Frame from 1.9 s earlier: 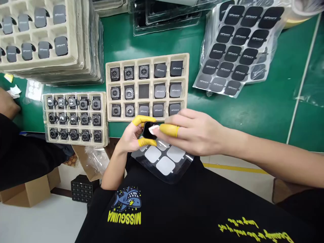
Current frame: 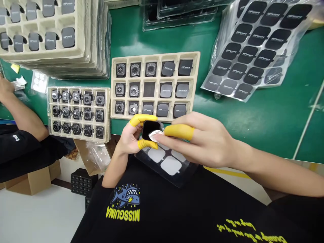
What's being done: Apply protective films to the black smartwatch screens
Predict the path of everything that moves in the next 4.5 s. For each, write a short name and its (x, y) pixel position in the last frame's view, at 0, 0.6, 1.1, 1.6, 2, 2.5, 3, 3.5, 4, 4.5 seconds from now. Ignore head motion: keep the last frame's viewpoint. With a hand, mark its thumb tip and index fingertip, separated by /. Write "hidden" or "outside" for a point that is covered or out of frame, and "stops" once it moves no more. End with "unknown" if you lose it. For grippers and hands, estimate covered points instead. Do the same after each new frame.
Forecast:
black smartwatch: (151, 130) (153, 128) (144, 129) (156, 137) (153, 140) (152, 138) (147, 133) (154, 131) stops
small white wipe: (155, 136) (145, 133) (242, 103) (234, 110) stops
small clear sheet of protective films: (168, 159) (167, 160) (167, 143) (176, 140) (170, 137) (175, 144) (171, 139) (172, 145) stops
black protective film with logo: hidden hidden hidden (161, 124) (158, 123) (161, 123) (184, 128) (153, 131) stops
left hand: (155, 153)/(154, 119) (160, 156)/(161, 123) (152, 149)/(145, 118) (162, 159)/(159, 125) (159, 157)/(156, 131) (158, 158)/(155, 129) (153, 153)/(149, 124) (158, 151)/(155, 120) stops
right hand: (166, 139)/(154, 138) (156, 135)/(147, 135) (241, 107)/(239, 104) (172, 134)/(168, 119) (167, 128)/(164, 123) (166, 117)/(162, 122) (187, 130)/(184, 132) (157, 126)/(161, 132) (149, 126)/(159, 132) (151, 126)/(159, 131)

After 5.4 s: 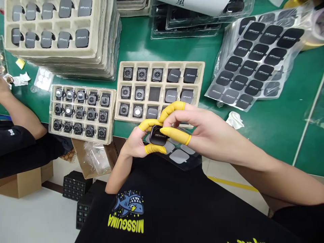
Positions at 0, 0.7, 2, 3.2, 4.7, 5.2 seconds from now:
black smartwatch: (158, 136) (159, 136) (161, 96) (155, 92) stops
black smartwatch: (157, 74) (157, 74) (157, 74) (155, 73) (158, 131) (144, 130)
small clear sheet of protective films: (177, 152) (179, 152) (150, 141) (157, 140) (172, 148) (159, 144)
black protective film with logo: (159, 136) (160, 136) (161, 96) (155, 92) stops
left hand: (162, 156)/(161, 124) (164, 157)/(162, 125) (139, 131)/(132, 113) (147, 132)/(143, 116) (161, 144)/(154, 125) (151, 136)/(140, 120)
right hand: (163, 129)/(167, 136) (165, 129)/(169, 136) (163, 97)/(154, 94) (157, 78)/(158, 64) (194, 123)/(195, 126) outside

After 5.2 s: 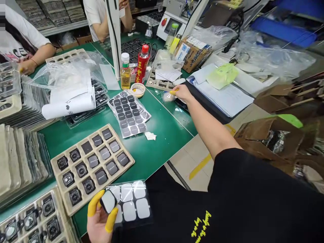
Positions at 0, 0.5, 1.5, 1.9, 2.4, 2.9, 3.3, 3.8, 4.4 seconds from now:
black smartwatch: (108, 200) (110, 197) (114, 208) (112, 211) (109, 215) (98, 215) (103, 221) (98, 217) (104, 216)
small white wipe: (150, 136) (150, 136) (109, 204) (104, 215) (100, 226) (108, 214) (90, 223) (100, 207) (85, 226)
small clear sheet of protective films: (129, 202) (130, 199) (136, 222) (134, 227) (132, 233) (122, 224) (127, 230) (122, 220) (127, 224)
left hand: (115, 204)/(100, 194) (118, 200)/(104, 191) (126, 220)/(117, 191) (125, 220)/(117, 193) (121, 230)/(114, 196) (111, 234)/(101, 198) (118, 236)/(107, 198) (112, 234)/(100, 199) (114, 233)/(106, 195)
right hand: (167, 88)/(170, 85) (159, 120)/(158, 118) (125, 202)/(113, 217) (118, 212)/(111, 225) (113, 218)/(110, 229) (123, 199)/(112, 214) (110, 213)/(104, 218) (118, 188)/(107, 201) (106, 208)/(100, 215)

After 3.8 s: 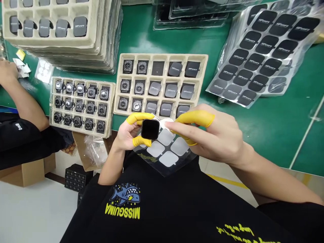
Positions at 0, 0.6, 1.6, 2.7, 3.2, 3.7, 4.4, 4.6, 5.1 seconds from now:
black smartwatch: (150, 129) (151, 132) (151, 131) (149, 133) (143, 137) (145, 140) (147, 144) (147, 143) (140, 150)
small white wipe: (167, 124) (148, 125) (152, 123) (245, 117) (250, 118) stops
small clear sheet of protective films: (165, 148) (162, 153) (164, 152) (168, 143) (168, 140) (188, 127) (177, 136) (174, 133) (167, 128)
black protective film with logo: hidden hidden hidden hidden hidden hidden (191, 134) (187, 130) (189, 127)
left hand: (151, 148)/(150, 117) (149, 148)/(153, 119) (150, 148)/(152, 120) (152, 153)/(150, 121) (145, 157)/(140, 124) unknown
right hand: (181, 124)/(164, 125) (158, 128)/(147, 128) (166, 122)/(151, 125) (249, 117)/(247, 112) (190, 142)/(177, 132) (205, 135)/(191, 139) (200, 142)/(194, 108) (174, 142)/(180, 108) (174, 138)/(172, 134)

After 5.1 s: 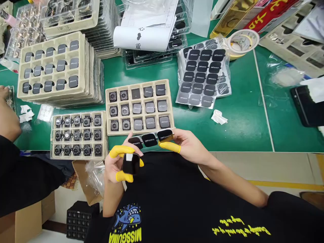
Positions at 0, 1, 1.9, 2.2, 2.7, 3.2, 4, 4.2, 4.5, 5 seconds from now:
black smartwatch: (131, 163) (142, 152) (140, 144) (143, 146) stops
small clear sheet of protective films: (150, 140) (150, 142) (152, 134) (155, 138) stops
black protective film with logo: (165, 136) (162, 138) (164, 147) (139, 148) stops
left hand: (131, 183)/(132, 153) (146, 166)/(140, 143) (144, 156)/(137, 135) (148, 166)/(140, 137) (149, 167)/(138, 138) (146, 171)/(140, 139) (146, 170)/(141, 139) (146, 171)/(141, 139) (145, 170)/(140, 139) (145, 167)/(139, 138)
right hand: (157, 147)/(157, 144) (162, 140)/(155, 135) (166, 148)/(168, 149) (141, 149)/(145, 148) (137, 150)/(142, 149) (134, 153)/(142, 150) (135, 153)/(141, 149) (134, 151)/(141, 149) stops

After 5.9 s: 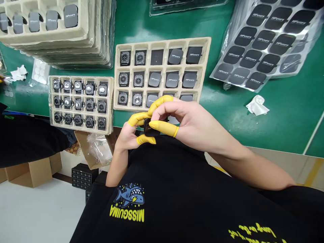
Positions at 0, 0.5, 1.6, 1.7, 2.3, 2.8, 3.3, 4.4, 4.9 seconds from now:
black smartwatch: (151, 127) (151, 127) (150, 126) (150, 126) (151, 126) (150, 127) (150, 129) (146, 124) (142, 124)
small clear sheet of protective films: (172, 121) (171, 120) (170, 119) (171, 119) (170, 120) (170, 120) (170, 122) (162, 132) (155, 132)
black protective film with logo: (151, 128) (152, 127) (151, 126) (151, 126) (151, 127) (150, 128) (150, 130) (146, 124) (142, 124)
left hand: (153, 147)/(147, 115) (152, 146)/(148, 115) (152, 146)/(148, 115) (152, 147)/(148, 115) (152, 147)/(148, 115) (152, 147)/(147, 117) (151, 148)/(148, 118) (148, 138)/(145, 115) (146, 137)/(143, 115)
right hand: (150, 126)/(154, 129) (151, 125)/(154, 128) (149, 124)/(155, 127) (149, 124)/(155, 127) (149, 125)/(154, 129) (147, 126)/(153, 129) (148, 127)/(151, 129) (142, 112)/(151, 121) (134, 114)/(145, 123)

